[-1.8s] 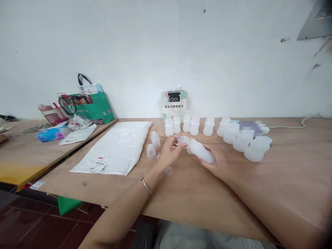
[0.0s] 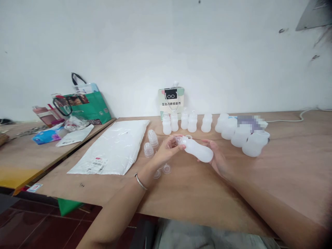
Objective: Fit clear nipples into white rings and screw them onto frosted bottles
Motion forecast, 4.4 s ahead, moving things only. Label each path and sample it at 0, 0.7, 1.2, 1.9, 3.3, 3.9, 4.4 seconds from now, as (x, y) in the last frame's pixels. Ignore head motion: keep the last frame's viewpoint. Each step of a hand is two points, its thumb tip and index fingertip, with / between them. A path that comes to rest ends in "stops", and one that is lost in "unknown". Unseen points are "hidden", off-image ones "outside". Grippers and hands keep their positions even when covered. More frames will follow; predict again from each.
frosted bottle: (200, 151) (197, 149) (196, 159) (190, 156) stops
left hand: (186, 146)/(185, 137) (184, 141)/(183, 138) (184, 142)/(188, 142) (174, 137)/(173, 125) (188, 146)/(192, 137) stops
right hand: (210, 142)/(203, 141) (196, 157)/(202, 140) (197, 154)/(188, 158) (192, 157)/(185, 154) (183, 161)/(185, 144) stops

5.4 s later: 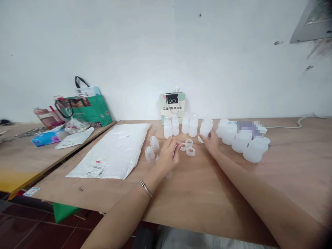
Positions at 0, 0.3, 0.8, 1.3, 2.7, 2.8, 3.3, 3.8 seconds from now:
clear silicone nipple: (169, 174) (169, 174) (169, 174) (169, 174) (180, 146) (179, 146) (184, 148) (186, 150)
left hand: (180, 146)/(182, 148) (180, 146)/(183, 148) (176, 157)/(184, 156) (175, 148)/(180, 148) (182, 149)/(182, 137) (182, 149)/(182, 137) (187, 153)/(187, 143) (188, 153)/(190, 144)
right hand: (200, 135)/(205, 133) (202, 132)/(213, 127) (194, 156)/(195, 159) (176, 172)/(180, 168) (190, 153)/(190, 149) (190, 154)/(190, 153) (193, 148)/(190, 147) (193, 149)/(190, 147)

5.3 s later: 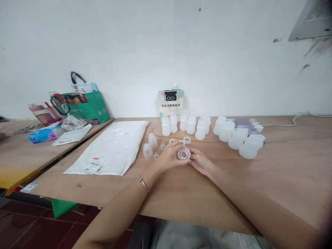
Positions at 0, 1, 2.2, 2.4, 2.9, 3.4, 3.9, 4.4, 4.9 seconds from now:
frosted bottle: (251, 147) (251, 147) (251, 147) (251, 147) (251, 147) (251, 147) (251, 147) (251, 146) (266, 134)
white screw ring: (183, 154) (184, 151) (188, 150) (187, 149) (185, 148) (184, 148) (177, 144) (175, 143) (174, 141)
clear silicone nipple: (183, 154) (184, 151) (185, 149) (185, 148) (184, 148) (184, 147) (177, 143) (175, 142) (172, 140)
left hand: (190, 161)/(188, 152) (188, 155)/(188, 147) (185, 149)/(188, 147) (184, 148)/(185, 148) (183, 148)/(184, 151) (190, 159)/(192, 142) (179, 150)/(180, 140) (180, 147)/(179, 141) (180, 144)/(176, 135)
right hand: (184, 155)/(185, 152) (187, 147)/(184, 146) (188, 146)/(181, 145) (190, 144)/(181, 144) (186, 146)/(183, 145) (187, 147)/(185, 143) (194, 146)/(191, 138) (242, 143)/(260, 134) (247, 139)/(275, 128)

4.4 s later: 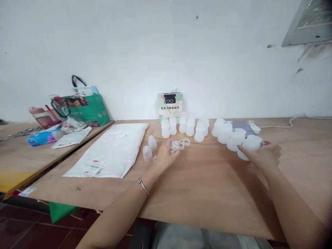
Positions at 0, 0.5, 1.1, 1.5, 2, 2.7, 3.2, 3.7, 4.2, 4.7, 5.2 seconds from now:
frosted bottle: (249, 148) (263, 136) (191, 155) (192, 155) (193, 156) (195, 156) (196, 156) (194, 154) (193, 158) (197, 163) (194, 156)
white screw ring: (175, 145) (173, 144) (180, 145) (181, 147) (183, 146) (185, 145) (187, 145) (184, 145) (186, 145) (187, 147) (190, 143)
clear silicone nipple: (174, 144) (172, 142) (177, 142) (178, 145) (180, 143) (182, 141) (185, 141) (181, 143) (183, 141) (183, 142) (189, 139)
left hand: (179, 150)/(178, 143) (179, 146)/(176, 138) (181, 144)/(182, 142) (184, 148)/(180, 148) (184, 150)/(187, 141) (177, 143)/(178, 136) (181, 144)/(178, 140) (186, 148)/(182, 145) (187, 149)/(185, 143) (187, 152)/(192, 151) (167, 135)/(164, 125)
right hand: (240, 144)/(257, 136) (244, 141)/(270, 130) (189, 161)/(190, 149) (191, 160)/(190, 148) (189, 161)/(189, 150) (192, 161)/(191, 150) (192, 161)/(192, 150) (190, 160)/(193, 149) (189, 159)/(188, 151) (197, 160)/(191, 167) (192, 157)/(190, 150)

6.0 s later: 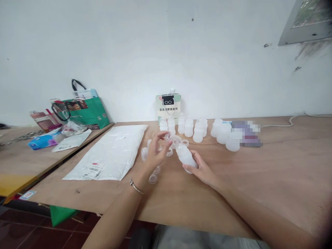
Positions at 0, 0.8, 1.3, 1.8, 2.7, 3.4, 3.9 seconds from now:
frosted bottle: (186, 158) (188, 159) (188, 157) (189, 136) (186, 137) stops
white screw ring: (181, 147) (182, 149) (185, 147) (189, 126) stops
clear silicone nipple: (178, 143) (180, 146) (183, 144) (189, 121) stops
clear bottle cap: (169, 138) (178, 146) (181, 145) (189, 121) stops
clear silicone nipple: (157, 170) hidden hidden hidden hidden (163, 167) (173, 147)
left hand: (170, 141)/(168, 133) (181, 149)/(180, 141) (185, 151)/(187, 142) (179, 148)/(178, 135) (173, 144)/(174, 138) (166, 140)/(170, 140) (177, 152)/(176, 144)
right hand: (185, 165)/(185, 153) (184, 165)/(182, 152) (185, 164)/(184, 151) (186, 145)/(188, 141) (187, 145)/(188, 149) (158, 171)/(159, 170) (177, 145)/(175, 148)

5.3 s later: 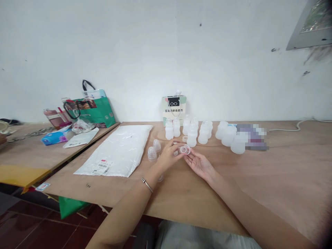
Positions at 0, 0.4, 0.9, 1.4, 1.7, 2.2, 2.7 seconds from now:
white screw ring: (184, 149) (186, 150) (187, 151) (187, 153) (186, 151) (187, 156) (187, 157)
clear silicone nipple: (185, 150) (186, 150) (187, 152) (187, 153) (186, 151) (187, 156) (187, 157)
left hand: (186, 154)/(187, 145) (187, 155)/(189, 145) (188, 157)/(190, 144) (191, 160)/(192, 148) (189, 156)/(189, 147) (192, 162)/(190, 154) (192, 161)/(189, 153)
right hand: (190, 150)/(188, 148) (191, 150)/(188, 147) (188, 152)/(189, 150) (189, 152)/(189, 149) (189, 153)/(188, 149) (186, 159)/(186, 155) (187, 162)/(188, 156)

